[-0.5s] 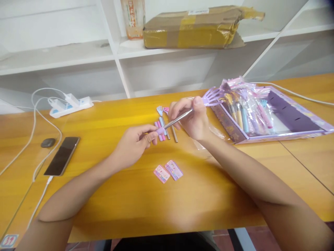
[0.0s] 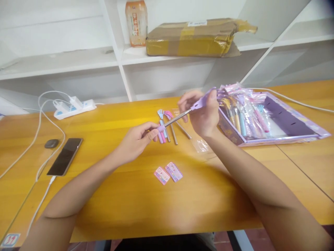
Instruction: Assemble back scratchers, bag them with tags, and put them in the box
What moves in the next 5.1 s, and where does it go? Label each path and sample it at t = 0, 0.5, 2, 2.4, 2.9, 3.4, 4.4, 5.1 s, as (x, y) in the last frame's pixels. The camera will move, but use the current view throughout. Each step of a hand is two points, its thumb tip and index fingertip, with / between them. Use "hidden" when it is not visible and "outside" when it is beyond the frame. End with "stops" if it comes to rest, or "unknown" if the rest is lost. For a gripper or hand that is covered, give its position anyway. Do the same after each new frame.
purple telescopic back scratcher: (181, 116) (173, 113) (160, 120) (165, 131) (172, 129) (174, 138) (168, 145) (170, 152)
left hand: (161, 131)/(163, 135) (154, 128)/(153, 136) (145, 126)/(146, 122) (147, 134)/(145, 133) (95, 136)/(94, 136) (95, 143)/(97, 138) (155, 150)/(152, 150) (114, 150)/(115, 152)
right hand: (210, 90)/(181, 108) (198, 90)/(192, 100) (174, 118)/(174, 118) (182, 129)/(181, 132) (256, 121)/(252, 123) (267, 133)/(263, 131) (189, 142)/(190, 148) (227, 155)/(228, 156)

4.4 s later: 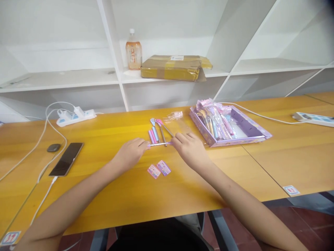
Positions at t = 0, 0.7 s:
left hand: (149, 148)/(146, 149) (115, 149)/(116, 152)
right hand: (174, 141)/(176, 146) (202, 151)/(204, 152)

